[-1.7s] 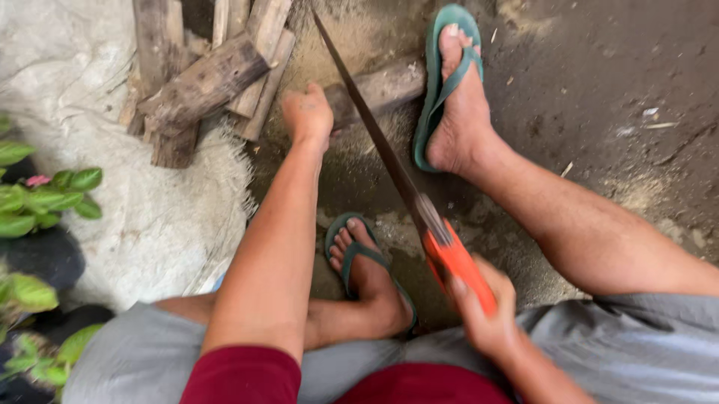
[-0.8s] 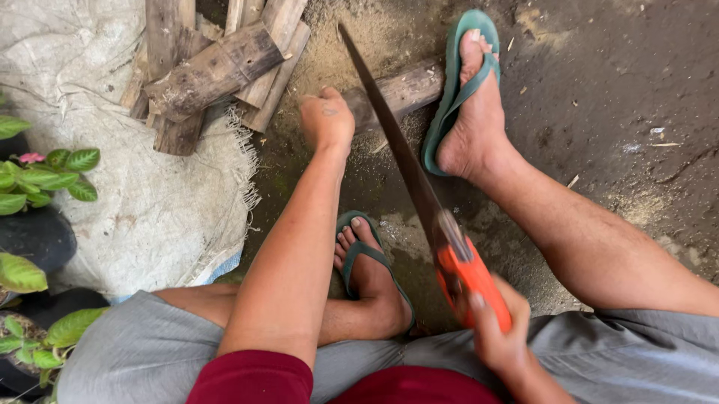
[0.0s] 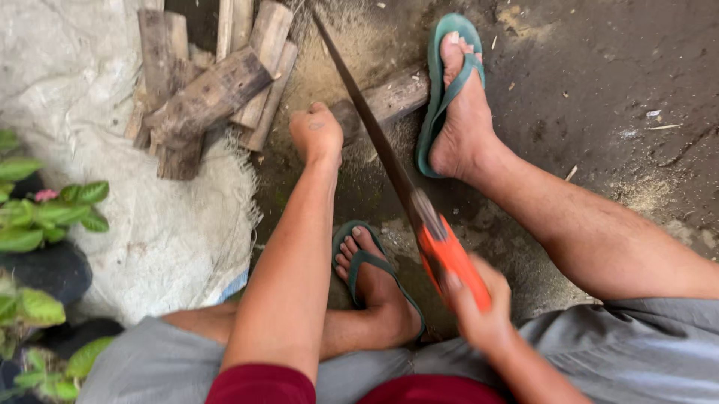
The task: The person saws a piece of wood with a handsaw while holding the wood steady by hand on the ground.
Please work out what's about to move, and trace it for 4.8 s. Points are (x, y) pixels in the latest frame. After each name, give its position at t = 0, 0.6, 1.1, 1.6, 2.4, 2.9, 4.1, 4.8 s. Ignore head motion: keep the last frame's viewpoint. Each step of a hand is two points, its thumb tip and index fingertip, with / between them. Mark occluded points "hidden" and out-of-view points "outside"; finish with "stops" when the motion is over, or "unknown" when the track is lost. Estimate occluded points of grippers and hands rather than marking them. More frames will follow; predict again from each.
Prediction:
handsaw with orange handle: (410, 196) (421, 213) (407, 190) (396, 179) (421, 223) (431, 221) (381, 128) (418, 195)
right hand: (450, 262)/(447, 271) (466, 284)/(455, 283) (457, 262)/(446, 265) (439, 252)/(439, 261) (466, 300)/(460, 301) (482, 299)/(475, 304) (436, 202)/(436, 217) (466, 267)/(460, 269)

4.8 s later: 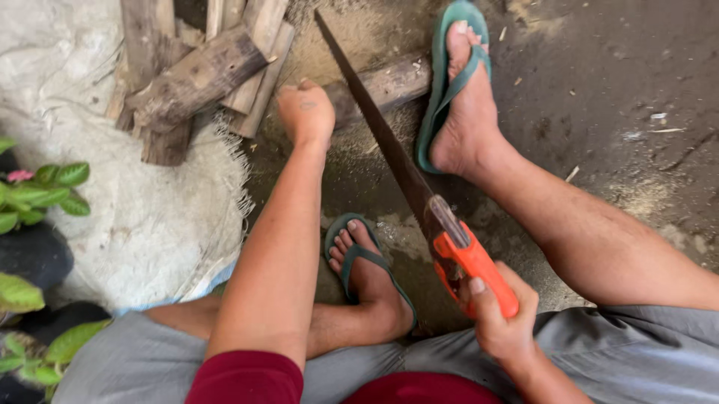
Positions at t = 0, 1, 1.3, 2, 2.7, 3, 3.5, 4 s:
handsaw with orange handle: (419, 196) (419, 196) (417, 196) (397, 147) (425, 222) (397, 144) (395, 145) (396, 159)
split bamboo piece: (368, 92) (378, 90) (382, 98) (374, 94) (373, 104) (380, 95) (377, 105) (370, 96)
right hand: (465, 273)/(458, 275) (462, 272)/(457, 279) (453, 273)/(451, 274) (450, 240)/(448, 248) (469, 300)/(461, 302) (444, 227)/(441, 241) (449, 232)/(445, 243) (446, 245)/(443, 250)

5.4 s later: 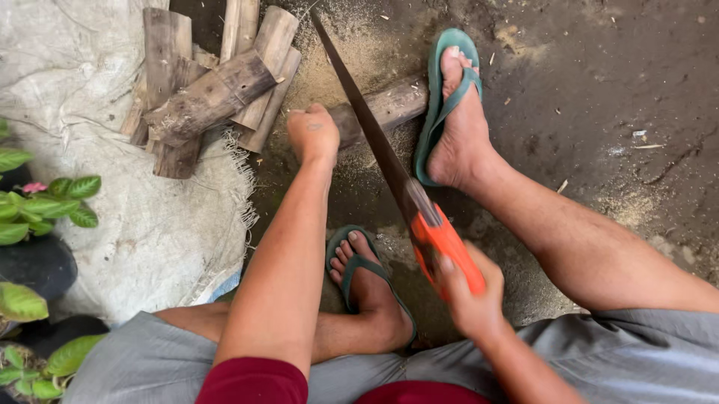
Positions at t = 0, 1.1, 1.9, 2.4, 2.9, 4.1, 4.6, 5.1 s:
handsaw with orange handle: (403, 187) (423, 216) (431, 233) (421, 230) (419, 219) (404, 238) (462, 186) (409, 183)
split bamboo piece: (370, 112) (376, 106) (369, 107) (369, 108) (362, 98) (366, 106) stops
left hand: (316, 108)/(320, 121) (314, 109)/(318, 121) (311, 99)/(315, 116) (312, 94)/(308, 109) stops
right hand: (446, 266)/(443, 270) (456, 286)/(449, 282) (484, 323)/(473, 323) (466, 327)/(463, 326) (470, 322)/(469, 328) (451, 338)/(459, 338) (513, 301)/(502, 293) (457, 266)/(452, 271)

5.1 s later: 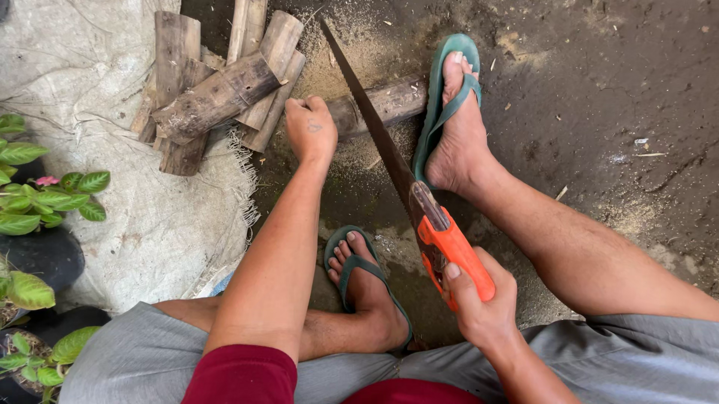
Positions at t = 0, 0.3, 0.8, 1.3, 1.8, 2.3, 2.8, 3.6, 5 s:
handsaw with orange handle: (407, 185) (407, 206) (405, 192) (399, 193) (394, 178) (381, 141) (383, 126) (384, 165) (379, 151)
right hand: (452, 268)/(447, 274) (449, 293)/(447, 297) (439, 263)/(434, 263) (430, 249)/(426, 249) (436, 244)/(430, 249) (429, 224)/(424, 229) (429, 213)/(424, 224) (427, 247)/(421, 250) (419, 235)/(416, 240)

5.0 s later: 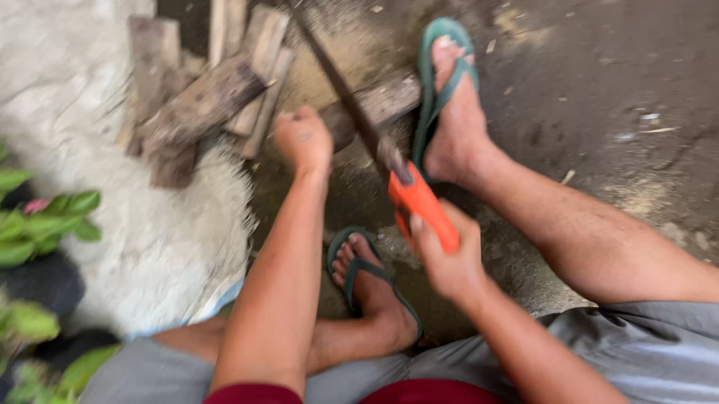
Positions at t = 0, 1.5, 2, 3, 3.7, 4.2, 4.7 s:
handsaw with orange handle: (377, 146) (402, 180) (380, 118) (409, 187) (402, 216) (431, 207) (434, 228)
split bamboo piece: (363, 110) (369, 108) (372, 96) (366, 93) (354, 89) (360, 82) (363, 106)
left hand: (304, 103)/(308, 116) (308, 105)/(311, 117) (309, 98)/(314, 108) (306, 97)/(311, 109) (293, 83)/(302, 92) (294, 80)/(305, 94) (306, 90)/(311, 102)
right hand: (423, 232)/(421, 237) (450, 255)/(444, 258) (431, 208)/(428, 217) (453, 269)/(444, 267) (455, 309)/(451, 298) (498, 302)/(486, 301) (483, 296)/(472, 295)

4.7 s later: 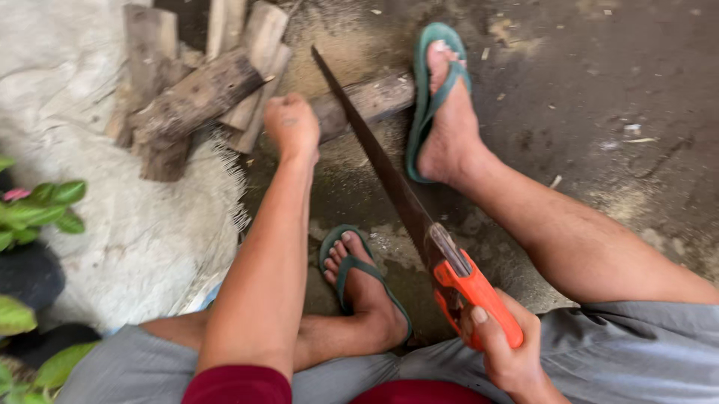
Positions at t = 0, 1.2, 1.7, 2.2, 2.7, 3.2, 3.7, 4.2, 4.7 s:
handsaw with orange handle: (420, 224) (399, 181) (396, 162) (396, 190) (377, 162) (383, 160) (366, 120) (618, 81) (630, 27)
split bamboo piece: (353, 105) (358, 97) (353, 94) (347, 93) (344, 89) (351, 85) (350, 79) (318, 54) (399, 106)
left hand: (296, 87)/(301, 100) (301, 104)/(311, 119) (325, 112)/(321, 113) (327, 112)/(320, 117) (317, 107)/(310, 106) (320, 104)/(314, 103) (322, 110)/(316, 101) (311, 20)/(298, 22) (416, 102)/(399, 82)
right hand: (467, 291)/(457, 291) (456, 250)/(450, 259) (450, 250)/(449, 260) (448, 273)/(448, 279) (434, 237)/(430, 242) (433, 241)/(429, 248) (427, 182)/(423, 196) (703, 216)/(645, 204) (572, 111)/(602, 115)

